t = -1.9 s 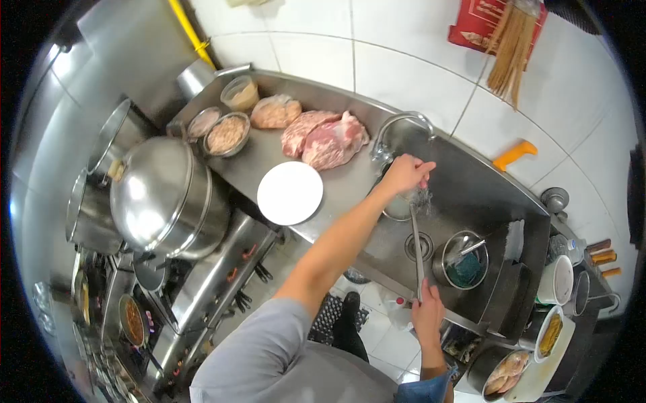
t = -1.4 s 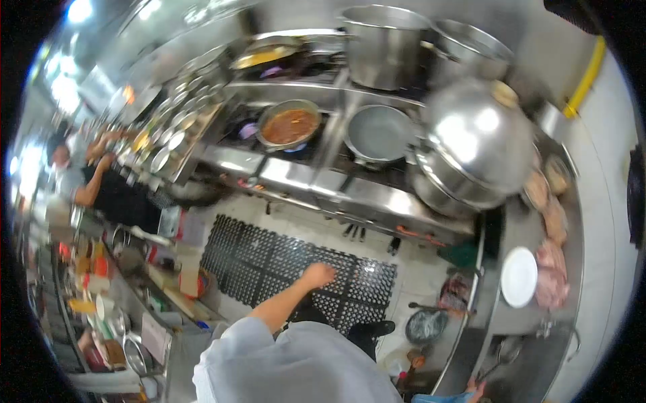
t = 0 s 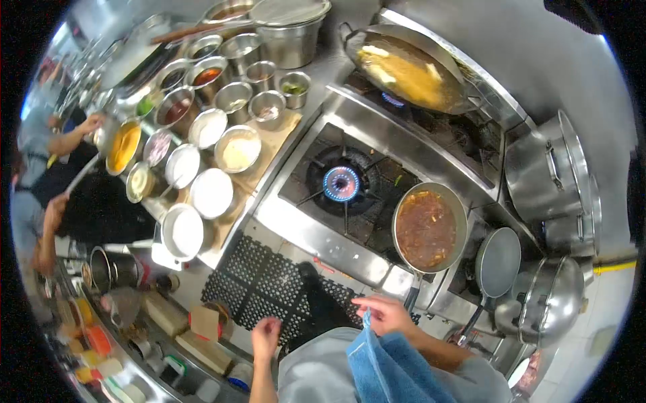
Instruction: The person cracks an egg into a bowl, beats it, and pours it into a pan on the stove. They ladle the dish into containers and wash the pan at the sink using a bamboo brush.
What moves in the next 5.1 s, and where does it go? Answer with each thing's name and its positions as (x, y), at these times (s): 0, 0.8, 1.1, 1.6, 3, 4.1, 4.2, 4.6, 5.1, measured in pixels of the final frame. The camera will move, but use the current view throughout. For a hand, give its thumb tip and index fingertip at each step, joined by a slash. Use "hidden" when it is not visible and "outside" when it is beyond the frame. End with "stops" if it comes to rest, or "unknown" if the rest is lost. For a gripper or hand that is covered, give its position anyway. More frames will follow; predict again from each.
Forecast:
left hand: (277, 323)/(277, 322) (404, 176)/(400, 172) (413, 167)/(409, 162) (317, 279)/(312, 285) (398, 181)/(393, 174) (403, 180)/(397, 171) (405, 180)/(397, 168) (379, 208)/(374, 206) (280, 391)/(267, 385)
right hand: (362, 314)/(354, 301) (352, 379)/(356, 376) (363, 384)/(368, 379) (372, 366)/(373, 357) (338, 366)/(339, 361) (366, 347)/(363, 344) (376, 343)/(372, 340) (403, 319)/(398, 314) (381, 317)/(376, 308)

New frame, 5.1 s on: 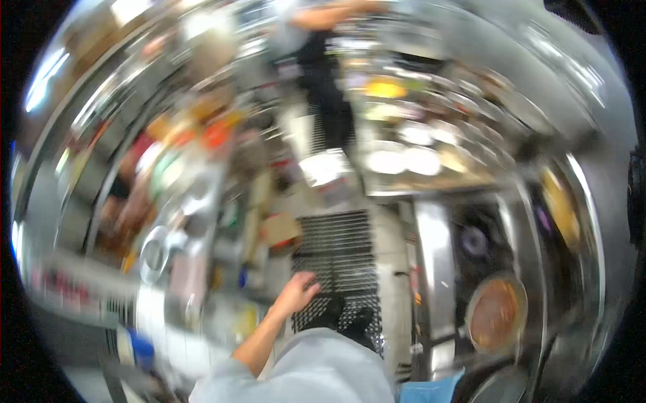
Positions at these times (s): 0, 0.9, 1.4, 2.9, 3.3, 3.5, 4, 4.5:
left hand: (318, 287)/(313, 277) (180, 300)/(172, 288) (298, 385)/(302, 376) unknown
right hand: (426, 323)/(425, 320) outside unknown

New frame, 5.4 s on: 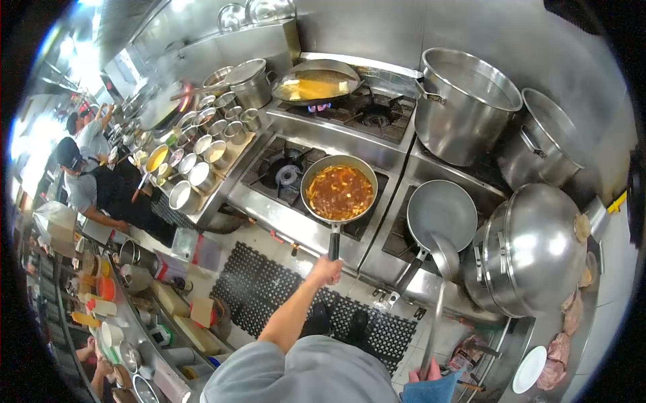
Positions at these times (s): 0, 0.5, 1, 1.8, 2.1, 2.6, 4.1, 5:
long-handled metal ladle: (440, 300) (360, 187) (346, 198) (343, 196) (347, 183) (346, 218) (180, 336) (164, 307)
frying pan with black handle: (339, 190) (341, 190) (339, 188) (342, 190) (341, 191) (303, 208) (191, 304) (166, 298)
left hand: (341, 263)/(338, 263) (326, 256)/(322, 250) (321, 250)/(320, 250) (323, 249)/(323, 250) (319, 253)/(317, 250) (306, 287)/(305, 287) (217, 370)/(217, 369) (191, 348)/(192, 346)
right hand: (414, 361)/(424, 348) (376, 231)/(379, 210) (380, 242)/(374, 219) (366, 233)/(366, 213) (376, 227)/(375, 207) (387, 261)/(382, 244) (202, 358)/(204, 349) (180, 308)/(181, 304)

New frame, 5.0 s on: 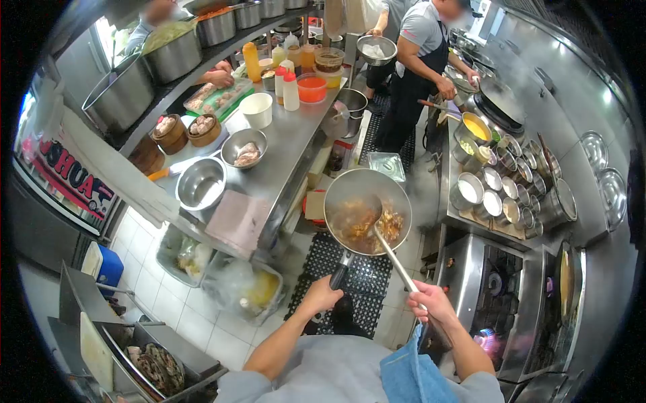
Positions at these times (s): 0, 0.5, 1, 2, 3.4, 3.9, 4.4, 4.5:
long-handled metal ladle: (390, 252) (421, 204) (390, 197) (379, 157) (307, 89) (288, 55) (295, 61) (295, 64)
frying pan with black handle: (367, 213) (374, 188) (358, 166) (343, 136) (246, 92) (231, 92) (223, 99) (222, 99)
left hand: (340, 292)/(339, 287) (357, 267)/(353, 266) (339, 236)/(336, 237) (345, 199)/(340, 200) (261, 156)/(257, 159) (256, 140)/(252, 145) (255, 144)/(250, 150) (253, 144)/(249, 150)
right hand: (413, 295)/(406, 280) (442, 242)/(441, 223) (408, 231)/(402, 223) (403, 179)/(395, 176) (344, 90)/(331, 94) (321, 53)/(310, 56) (322, 59)/(316, 63) (322, 64)/(316, 68)

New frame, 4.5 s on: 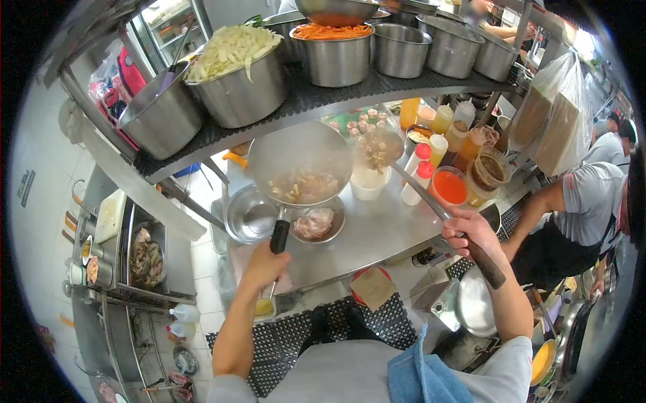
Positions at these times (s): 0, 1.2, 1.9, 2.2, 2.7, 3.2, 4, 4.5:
long-handled metal ladle: (418, 188) (399, 185) (408, 190) (412, 180) (431, 183) (422, 193) (404, 180) (414, 188)
frying pan with black handle: (300, 165) (316, 154) (326, 147) (324, 148) (318, 144) (322, 145) (328, 144) (335, 139)
left hand: (288, 255)/(283, 253) (293, 243)/(289, 244) (314, 230)/(305, 230) (309, 226)/(303, 227) (298, 224)/(289, 221) (296, 224)/(288, 226) (301, 223)/(289, 220) (311, 216)/(301, 214)
right hand: (449, 222)/(442, 216) (425, 234)/(424, 204) (434, 203)/(439, 207) (449, 199)/(450, 199) (468, 209)/(466, 209) (445, 231)/(439, 220) (421, 219)/(422, 195) (439, 203)/(443, 206)

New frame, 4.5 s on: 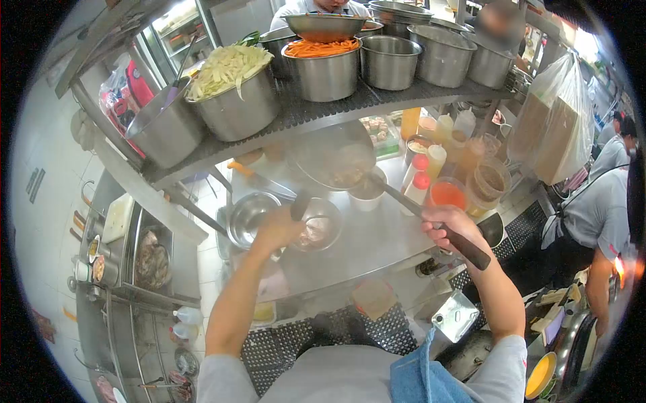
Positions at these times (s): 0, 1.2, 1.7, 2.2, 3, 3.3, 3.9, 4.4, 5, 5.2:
long-handled metal ladle: (402, 198) (413, 208) (407, 210) (406, 208) (415, 178) (412, 189) (415, 183) (308, 269) (191, 342) (188, 331)
frying pan with black handle: (328, 151) (330, 153) (330, 154) (326, 153) (327, 151) (327, 153) (324, 147) (231, 263) (146, 325) (155, 321)
left hand: (303, 225)/(295, 222) (292, 226)/(284, 219) (292, 225)/(282, 218) (291, 222)/(282, 212) (291, 219)/(283, 211) (289, 221)/(281, 216) (292, 233)/(288, 229) (226, 371)/(224, 363) (168, 388)/(165, 382) (173, 381)/(169, 374)
right hand: (427, 213)/(431, 217) (428, 247)/(423, 232) (428, 264)/(430, 234) (446, 255)/(433, 230) (466, 243)/(455, 211) (451, 248)/(444, 221) (440, 229)/(431, 205) (389, 355)/(375, 320) (235, 355)/(212, 350) (230, 349)/(209, 339)

